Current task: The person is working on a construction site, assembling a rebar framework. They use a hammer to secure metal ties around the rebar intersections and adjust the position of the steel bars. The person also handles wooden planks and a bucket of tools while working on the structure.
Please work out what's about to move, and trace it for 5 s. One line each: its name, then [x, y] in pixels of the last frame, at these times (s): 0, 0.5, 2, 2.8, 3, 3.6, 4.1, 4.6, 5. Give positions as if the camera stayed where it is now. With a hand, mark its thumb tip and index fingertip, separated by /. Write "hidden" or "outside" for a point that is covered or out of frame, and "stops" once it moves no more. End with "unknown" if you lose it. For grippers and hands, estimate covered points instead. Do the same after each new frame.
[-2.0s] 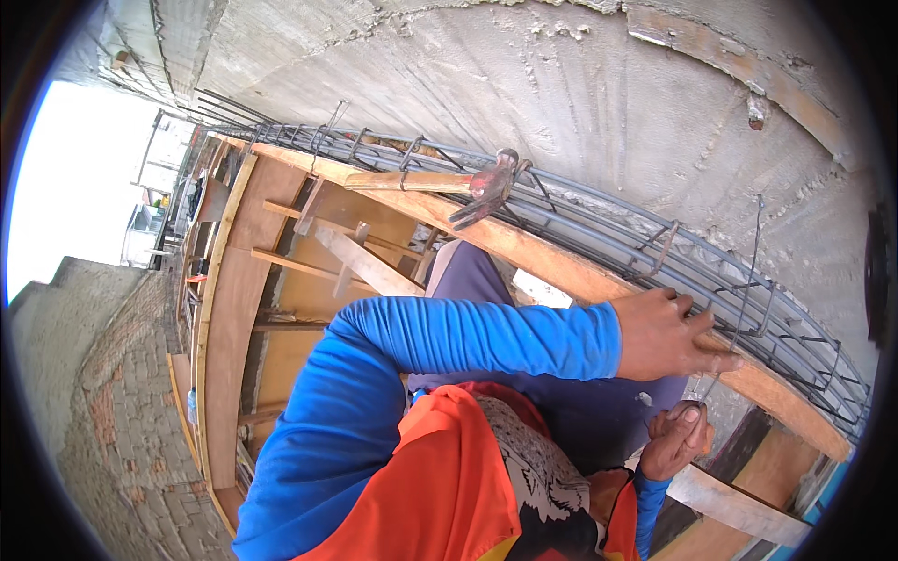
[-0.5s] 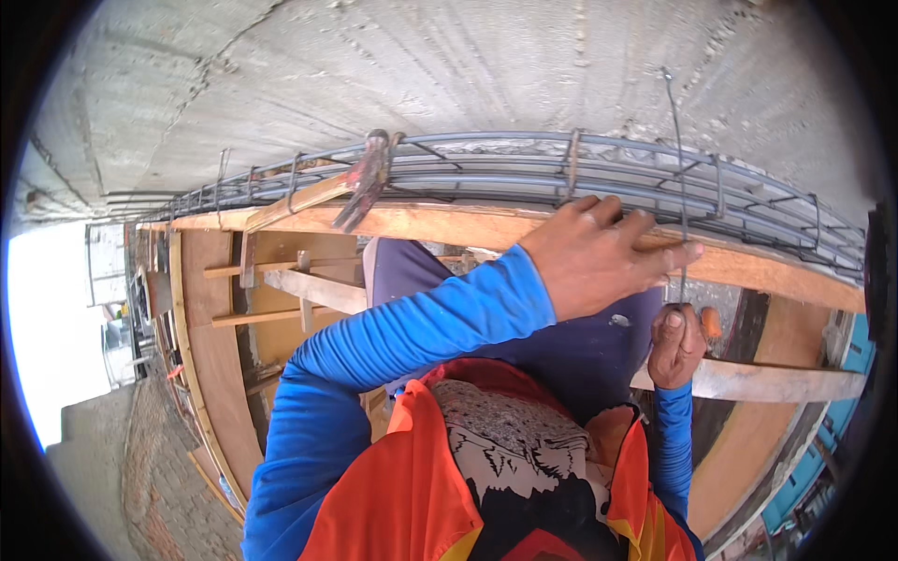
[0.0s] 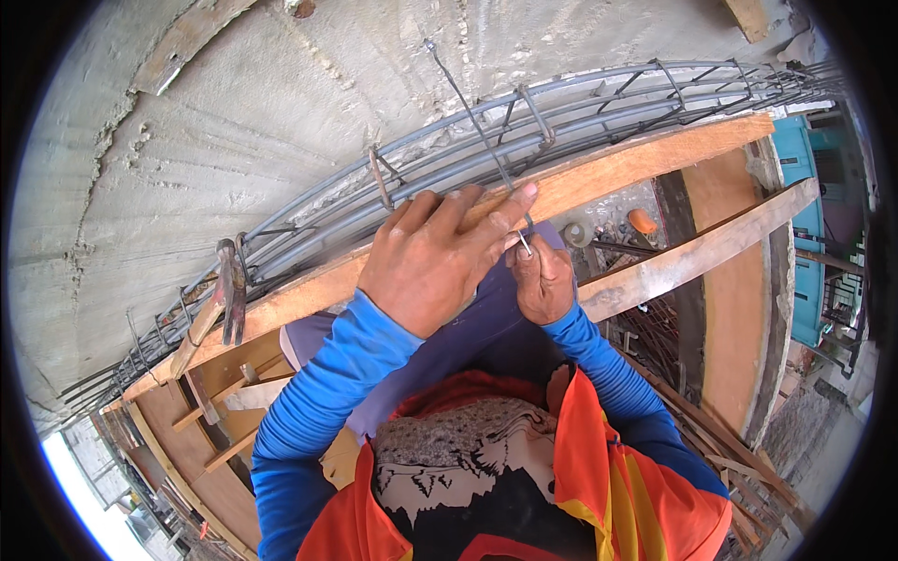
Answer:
thin metal tie wire: [490, 147] [493, 145] [495, 137] [482, 131] [498, 118] [492, 126] [481, 131] [498, 121] [497, 117]
left hand: [499, 242]/[532, 189] [500, 233]/[524, 182] [464, 246]/[475, 205] [485, 181]/[478, 167] [492, 150]/[508, 152] [485, 154]/[479, 154] [503, 121]/[506, 111] [494, 152]/[502, 118] [495, 160]/[513, 111]
right hand: [521, 245]/[512, 258] [502, 242]/[479, 273] [513, 245]/[485, 279] [550, 181]/[574, 161] [535, 153]/[548, 135] [503, 101]/[478, 46] [522, 163]/[534, 127] [531, 144]/[549, 116] [533, 139]/[539, 114]

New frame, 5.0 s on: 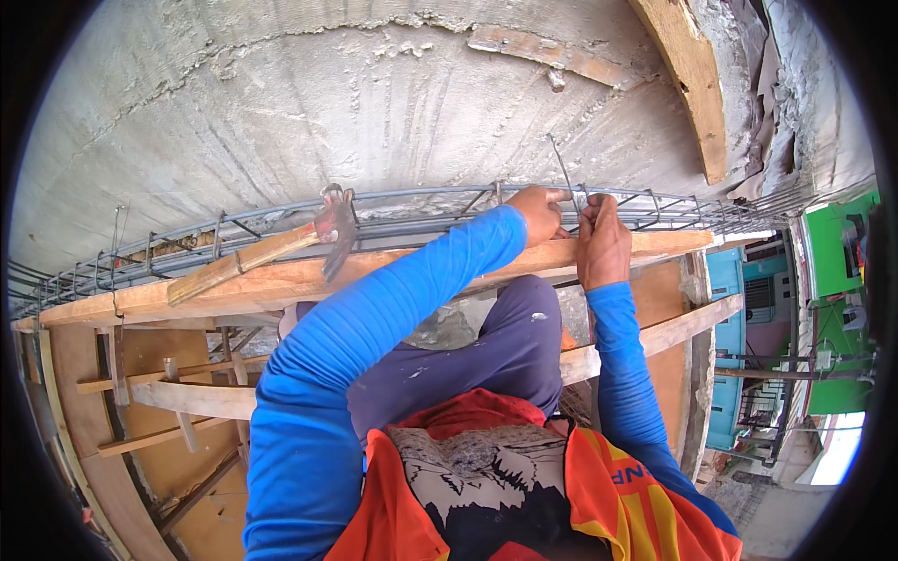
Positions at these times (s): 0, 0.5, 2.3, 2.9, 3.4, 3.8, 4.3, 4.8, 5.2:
claw hammer with wooden handle: [274, 247] [274, 247] [274, 247] [297, 261] [229, 298] [70, 367] hidden [49, 314] [59, 336]
left hand: [561, 221]/[571, 198] [557, 219]/[569, 197] [350, 243]/[319, 200] [351, 287]/[310, 237] [271, 273]/[252, 273] [60, 367]/[95, 365] unknown
right hand: [586, 216]/[595, 202] [580, 218]/[590, 195] [583, 206]/[592, 198] [576, 194]/[579, 183] [566, 190]/[582, 164] [114, 417]/[124, 373] unknown

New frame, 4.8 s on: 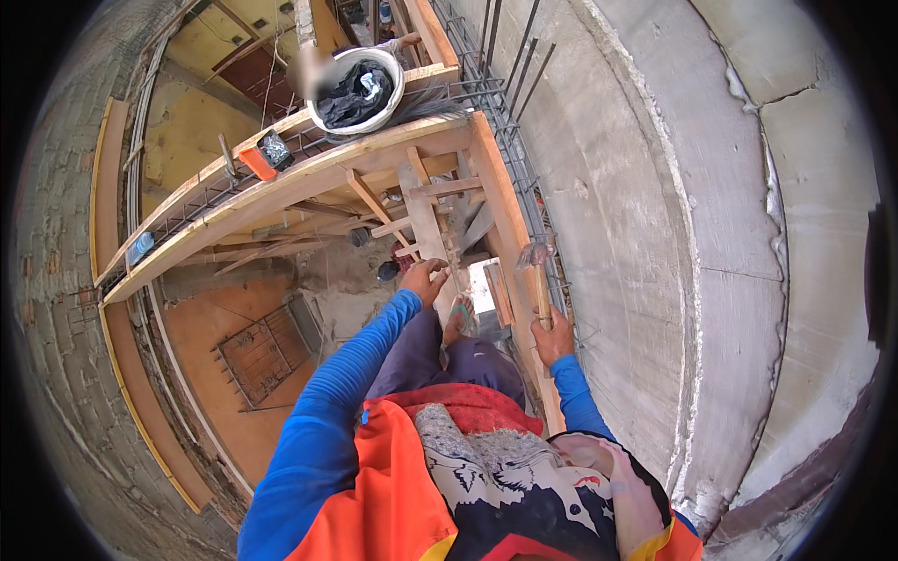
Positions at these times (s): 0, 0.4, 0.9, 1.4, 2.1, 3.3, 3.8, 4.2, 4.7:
claw hammer with wooden handle: [542, 295] [523, 292] [508, 223] [500, 185] [491, 158] [505, 146] [492, 142] stops
left hand: [447, 269]/[442, 264] [393, 167]/[398, 170] [406, 142]/[407, 148] [407, 141]/[412, 151] [404, 137]/[411, 148] [437, 158]/[426, 137] [422, 142]/[425, 122] stops
right hand: [535, 319]/[538, 310] [521, 321]/[529, 316] [502, 254]/[505, 250] [491, 214]/[495, 212] [481, 179]/[479, 187] [495, 153]/[489, 163] [483, 150]/[479, 160] stops

